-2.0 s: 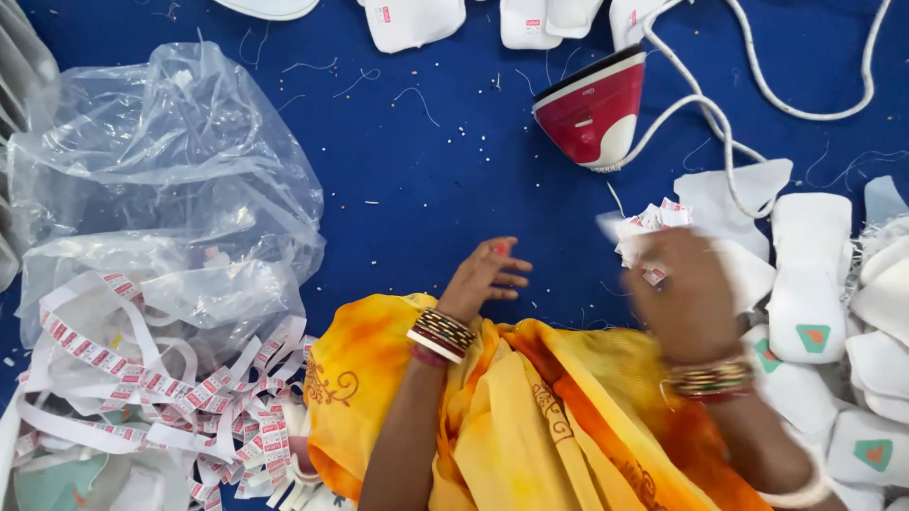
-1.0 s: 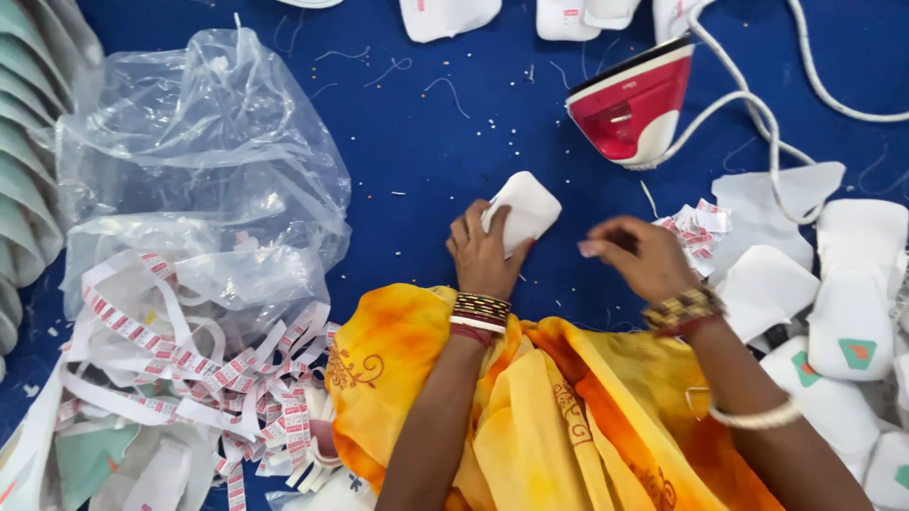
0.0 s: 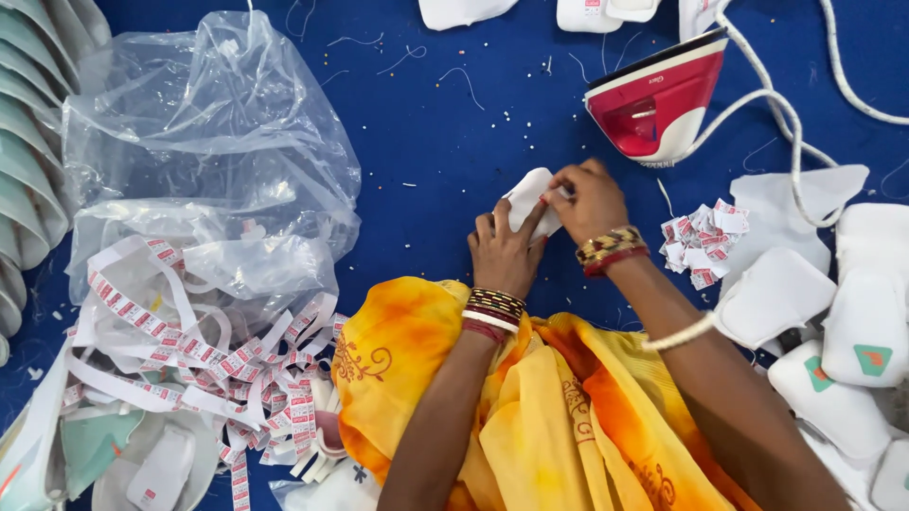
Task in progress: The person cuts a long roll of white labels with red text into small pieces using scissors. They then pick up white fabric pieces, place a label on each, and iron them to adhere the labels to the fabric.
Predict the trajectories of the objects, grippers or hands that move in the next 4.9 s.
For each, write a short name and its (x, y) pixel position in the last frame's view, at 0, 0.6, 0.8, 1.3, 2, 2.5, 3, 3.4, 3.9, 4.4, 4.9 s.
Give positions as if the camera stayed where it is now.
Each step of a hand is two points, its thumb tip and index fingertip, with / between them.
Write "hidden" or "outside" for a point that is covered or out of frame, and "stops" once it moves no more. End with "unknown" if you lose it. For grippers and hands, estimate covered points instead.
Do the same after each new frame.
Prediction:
red and white electric iron: (659, 104) (609, 129) (585, 185) (579, 169) (577, 210) (677, 84) (667, 130) stops
white padded fabric piece: (534, 203) (537, 207) (535, 208) (534, 210) (525, 225) (535, 132) hidden hidden hidden hidden hidden
white padded fabric piece: (774, 297) (774, 297) (774, 297) (774, 297) (774, 297) (774, 297) (774, 297) (774, 297) (703, 289) (535, 222) (527, 212)
small white label with red text: (547, 197) (544, 203) (544, 202) (546, 198) (549, 161) (551, 132) hidden hidden hidden hidden hidden
small white label with red text: hidden hidden hidden hidden hidden hidden hidden hidden hidden (711, 265) (647, 250)
left hand: (541, 240)/(544, 201) (540, 241)/(544, 204) (541, 243)/(545, 203) (535, 247)/(525, 212) (537, 245)/(522, 228) (520, 135)/(503, 124) (522, 205)/(513, 180) (551, 252)/(554, 232) (578, 278)/(576, 251) (522, 231)/(497, 212) (535, 249)/(526, 214)
right hand: (555, 191)/(561, 185) (597, 122)/(617, 115) (555, 178)/(596, 156) (543, 167)/(587, 158) (538, 211)/(573, 193) (661, 130)/(678, 120) (685, 215)/(702, 180) (791, 287)/(805, 269) (725, 283)/(749, 255) (715, 275)/(721, 261) (654, 247)/(643, 241)

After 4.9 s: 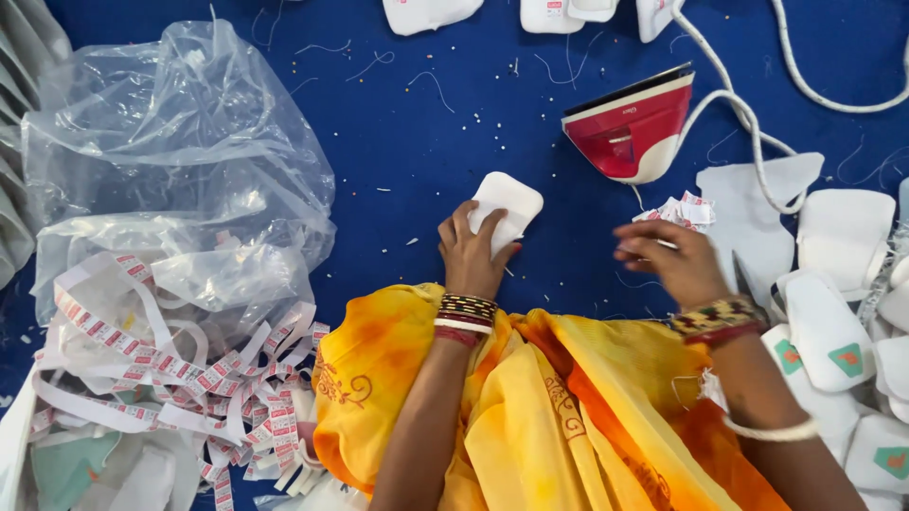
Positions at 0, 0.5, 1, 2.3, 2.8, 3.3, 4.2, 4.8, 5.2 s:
red and white electric iron: (632, 128) (632, 128) (632, 128) (570, 183) (562, 166) (546, 168) (655, 124) (643, 136) (643, 136)
white padded fabric piece: (503, 212) (499, 211) (495, 210) (496, 212) (503, 214) (500, 219) (496, 31) hidden hidden
white padded fabric piece: (844, 240) (844, 240) (844, 240) (844, 240) (844, 240) (844, 240) (844, 240) (843, 213) (700, 221)
small white label with red text: (625, 244) (516, 204) (515, 202) hidden (519, 202) (511, 145) (493, 8) hidden hidden
left hand: (515, 247)/(505, 213) (509, 244)/(511, 216) (510, 243)/(512, 208) (510, 240)/(517, 202) (517, 241)/(505, 213) (516, 242)/(497, 221) (466, 77)/(436, 45) (488, 220)/(490, 199) (530, 246)/(531, 228)
right hand: (632, 241)/(621, 235) (516, 199)/(516, 192) (519, 191)/(517, 190) (518, 195)/(562, 179) (513, 183)/(556, 164) (500, 175)/(540, 163) (638, 170)/(665, 139) (804, 217)/(860, 193) unknown

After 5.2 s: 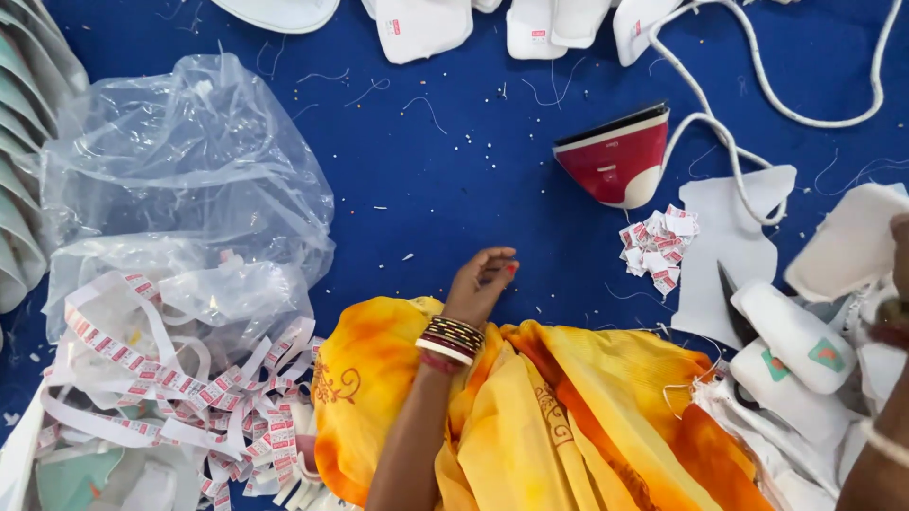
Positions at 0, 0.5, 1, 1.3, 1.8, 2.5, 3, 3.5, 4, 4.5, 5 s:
red and white electric iron: (616, 159) (616, 159) (616, 159) (616, 159) (616, 159) (616, 159) (570, 144) (538, 197) (519, 201) (521, 214) (602, 169)
white padded fabric piece: (671, 239) (499, 254) (493, 240) (491, 239) (486, 237) (489, 235) (490, 233) (490, 235) (486, 244) (485, 247) (457, 141)
small white label with red text: hidden hidden (677, 281) (595, 276) (494, 224) (492, 227) (493, 225) hidden hidden hidden (465, 119)
left hand: (511, 268)/(512, 251) (497, 269)/(482, 246) (493, 273)/(462, 225) (498, 270)/(472, 231) (499, 267)/(479, 233) (499, 265)/(489, 227) (499, 265)/(491, 226) (501, 266)/(492, 226) (499, 264)/(470, 238) (501, 266)/(471, 248) (451, 150)/(428, 133)

